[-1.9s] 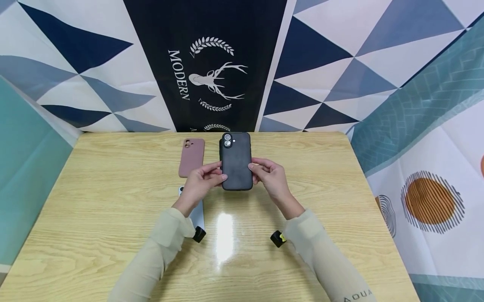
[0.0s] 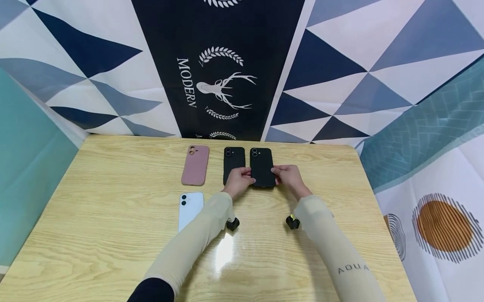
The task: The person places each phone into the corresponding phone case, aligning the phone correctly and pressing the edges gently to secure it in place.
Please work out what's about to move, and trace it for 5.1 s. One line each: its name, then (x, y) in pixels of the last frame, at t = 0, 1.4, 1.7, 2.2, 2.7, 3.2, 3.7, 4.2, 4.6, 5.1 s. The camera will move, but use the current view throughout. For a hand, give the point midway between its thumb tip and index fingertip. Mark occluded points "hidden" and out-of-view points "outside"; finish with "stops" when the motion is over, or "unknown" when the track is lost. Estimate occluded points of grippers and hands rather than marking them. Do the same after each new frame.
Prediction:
white phone: (190, 209) (190, 209) (190, 209) (190, 209) (190, 209) (190, 209) (172, 238) (176, 235) stops
left hand: (261, 174) (266, 175) (259, 175) (233, 171) (195, 167) (194, 169) stops
right hand: (280, 169) (281, 171) (279, 170) (260, 180) (234, 196) (213, 207) (207, 210) (208, 202) stops

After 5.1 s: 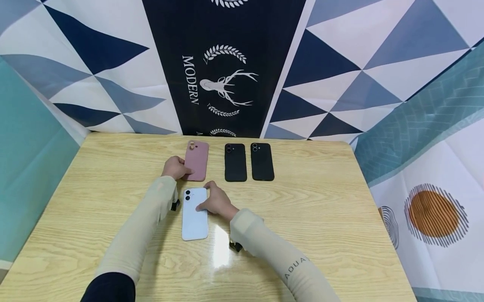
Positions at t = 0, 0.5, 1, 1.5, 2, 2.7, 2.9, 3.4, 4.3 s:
pink phone case: (196, 161) (195, 161) (195, 161) (195, 159) (196, 161) (212, 174) (214, 176) (217, 179) (221, 178)
white phone: (195, 214) (191, 218) (198, 215) (207, 211) (215, 200) (226, 191) (229, 190) (233, 189) hidden
left hand: (196, 169) (196, 168) (194, 165) (193, 163) (194, 166) (206, 179) (209, 181) (212, 183) (216, 182)
right hand: (208, 198) (209, 201) (215, 191) (224, 186) (233, 175) (241, 162) (242, 159) (244, 156) (246, 154)

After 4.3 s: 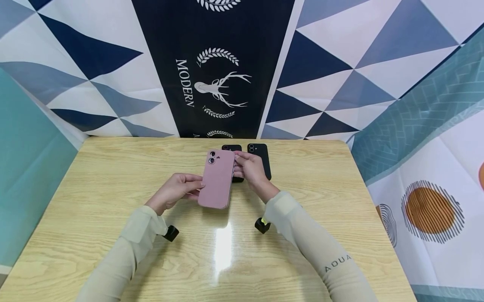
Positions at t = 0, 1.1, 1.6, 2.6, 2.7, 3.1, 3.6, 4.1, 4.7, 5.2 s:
pink phone case: (217, 180) (220, 181) (220, 186) (220, 182) (218, 177) (215, 169) (213, 164) (211, 162) (214, 162) (222, 165)
left hand: (212, 183) (219, 185) (219, 177) (219, 176) (217, 173) (212, 167) (209, 164) (210, 163) (214, 165) (211, 173)
right hand: (241, 155) (241, 155) (237, 158) (233, 170) (232, 176) (233, 179) (233, 181) (231, 188) (232, 179) (244, 176)

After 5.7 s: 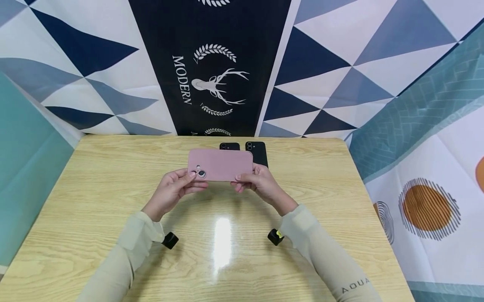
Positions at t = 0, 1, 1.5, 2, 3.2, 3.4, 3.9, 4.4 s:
pink phone case: (221, 165) (219, 166) (216, 165) (214, 162) (210, 170) (211, 174) (212, 175) (236, 156)
left hand: (207, 175) (214, 175) (214, 172) (217, 170) (208, 165) (209, 167) (213, 167) (225, 179)
right hand: (244, 174) (242, 176) (238, 177) (235, 174) (236, 181) (232, 180) (228, 180) (241, 164)

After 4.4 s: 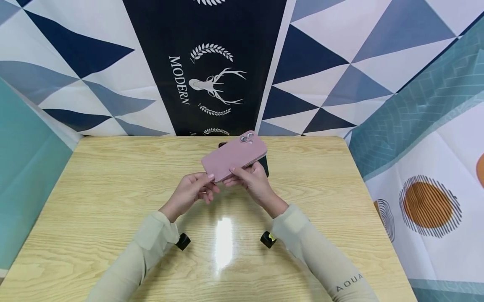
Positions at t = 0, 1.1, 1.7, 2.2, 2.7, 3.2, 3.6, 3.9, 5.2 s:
pink phone case: (234, 156) (239, 156) (238, 156) (236, 157) (235, 156) (232, 157) (231, 157) (229, 159) (232, 172)
left hand: (223, 179) (225, 176) (226, 174) (223, 171) (222, 170) (218, 169) (216, 168) (214, 169) (219, 173)
right hand: (239, 164) (234, 173) (237, 168) (246, 165) (249, 161) (262, 159) (261, 161) (263, 167) (267, 166)

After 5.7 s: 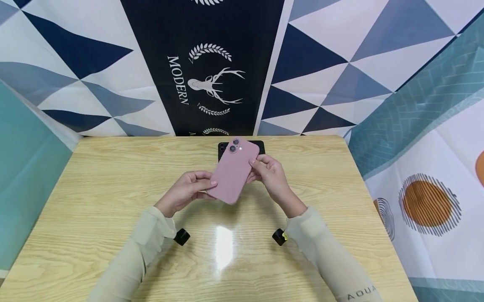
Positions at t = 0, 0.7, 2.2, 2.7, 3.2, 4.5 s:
pink phone case: (233, 171) (230, 183) (213, 168) (210, 165) (207, 164) (202, 162)
left hand: (226, 181) (225, 183) (210, 171) (208, 167) (205, 167) (200, 163)
right hand: (258, 163) (250, 169) (232, 170) (228, 168) (225, 168) (220, 164)

